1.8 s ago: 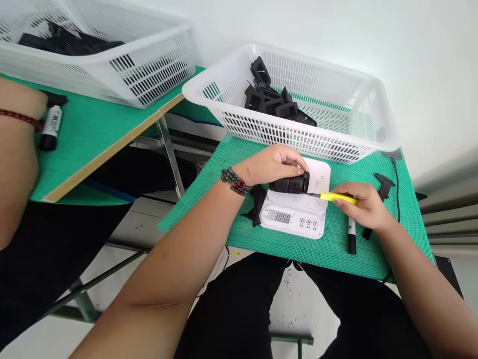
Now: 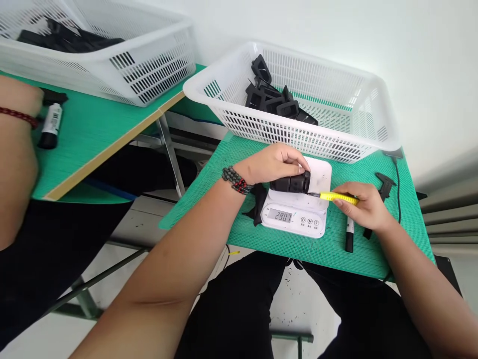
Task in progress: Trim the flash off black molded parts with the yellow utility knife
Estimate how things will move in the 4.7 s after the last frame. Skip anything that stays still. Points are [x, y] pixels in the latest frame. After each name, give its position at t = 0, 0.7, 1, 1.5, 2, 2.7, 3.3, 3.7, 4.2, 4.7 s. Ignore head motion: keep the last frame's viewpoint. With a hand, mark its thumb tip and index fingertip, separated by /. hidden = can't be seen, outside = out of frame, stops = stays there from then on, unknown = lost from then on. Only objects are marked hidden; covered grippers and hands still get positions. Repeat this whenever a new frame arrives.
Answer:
yellow utility knife: [335, 197] [335, 193] [339, 191] [336, 194] [335, 194] [334, 192] [332, 184] stops
black molded plastic part: [291, 182] [291, 181] [291, 183] [290, 182] [290, 182] [291, 181] [293, 173] stops
left hand: [303, 172]/[309, 174] [303, 172]/[309, 174] [304, 172]/[310, 175] [302, 172]/[309, 175] [303, 171]/[309, 174] [302, 168]/[309, 171] [300, 155]/[311, 156] [297, 159]/[308, 161] stops
right hand: [333, 199]/[329, 197] [333, 198]/[329, 197] [336, 195]/[332, 194] [333, 199]/[329, 197] [332, 198]/[328, 197] [331, 197]/[329, 196] [339, 189]/[330, 190] stops

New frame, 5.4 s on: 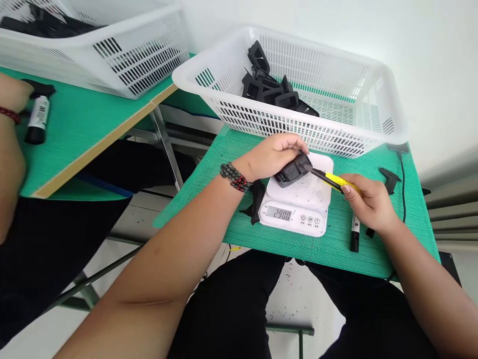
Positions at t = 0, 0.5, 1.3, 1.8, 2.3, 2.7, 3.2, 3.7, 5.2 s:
yellow utility knife: [334, 179] [333, 181] [333, 181] [334, 181] [334, 181] [332, 183] [340, 189] [338, 192] [340, 189]
black molded plastic part: [293, 171] [292, 171] [292, 171] [293, 171] [292, 171] [293, 173] [301, 163] stops
left hand: [298, 153]/[308, 157] [298, 154]/[307, 156] [298, 154]/[308, 157] [298, 154]/[308, 158] [298, 154]/[309, 160] [300, 156]/[309, 164] [294, 162]/[306, 142] [292, 165]/[304, 140] [288, 165]/[302, 145]
right hand: [343, 186]/[333, 185] [342, 187]/[333, 184] [341, 188]/[332, 184] [341, 188]/[333, 185] [341, 188]/[332, 186] [342, 188]/[332, 192] [340, 195]/[334, 190] [337, 199]/[329, 197] [340, 194]/[331, 191]

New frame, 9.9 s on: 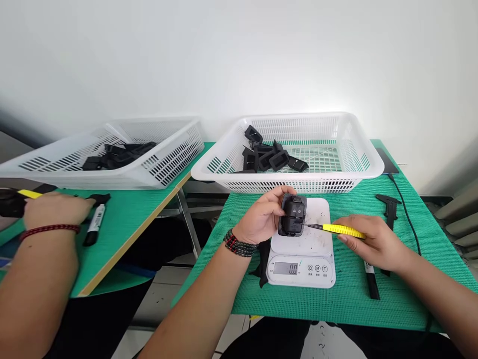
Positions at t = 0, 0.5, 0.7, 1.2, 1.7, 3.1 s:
right hand: [339, 236]/[330, 234] [338, 241]/[327, 235] [340, 238]/[329, 232] [340, 241]/[328, 235] [340, 241]/[329, 235] [345, 231]/[337, 225]

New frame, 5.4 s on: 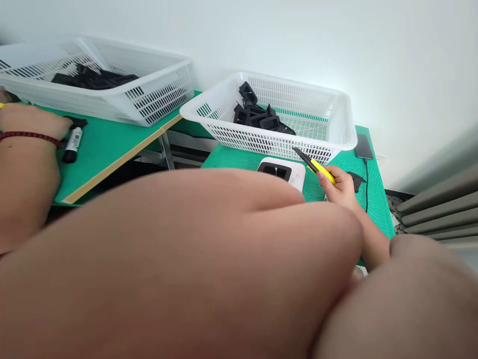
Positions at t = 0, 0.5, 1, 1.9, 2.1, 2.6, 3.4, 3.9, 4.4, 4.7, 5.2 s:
yellow utility knife: [315, 167] [317, 167] [318, 169] [399, 185] [335, 277] [322, 300] [325, 292] [326, 198] [301, 204] [305, 199] [305, 210]
black molded plastic part: [275, 172] [275, 172] [275, 172] [275, 172] [272, 175] [243, 287] outside [280, 178] [288, 174] [299, 177] [291, 188]
right hand: [318, 174]/[317, 175] [318, 175]/[318, 176] [318, 175]/[319, 176] [398, 193]/[379, 193] [348, 279]/[335, 276] [317, 316]/[309, 311] [317, 313]/[318, 295] [331, 219]/[323, 212] [305, 213]/[297, 210] [308, 210]/[300, 209] [306, 216]/[298, 216]

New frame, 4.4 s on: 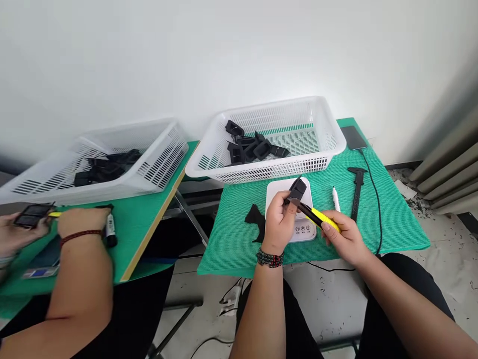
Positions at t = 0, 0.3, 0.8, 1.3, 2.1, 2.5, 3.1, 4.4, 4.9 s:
yellow utility knife: [316, 215] [317, 209] [321, 219] [338, 195] [322, 205] [321, 205] [320, 209] [334, 198] [332, 204]
black molded plastic part: [295, 192] [306, 193] [302, 206] [294, 208] [293, 207] [290, 205] [299, 200] [306, 208] [295, 206]
left hand: [298, 198]/[297, 198] [296, 201]/[302, 202] [303, 205]/[299, 212] [286, 209]/[291, 224] [268, 216]/[290, 220] [263, 211]/[284, 209] [299, 204]/[294, 197] [300, 219]/[286, 222] [290, 208]/[291, 211]
right hand: [322, 223]/[314, 221] [324, 218]/[316, 218] [324, 224]/[316, 225] [339, 205]/[332, 208] [326, 212]/[322, 215] [326, 213]/[321, 214] [325, 216]/[319, 218] [336, 204]/[335, 217] [335, 208]/[332, 216]

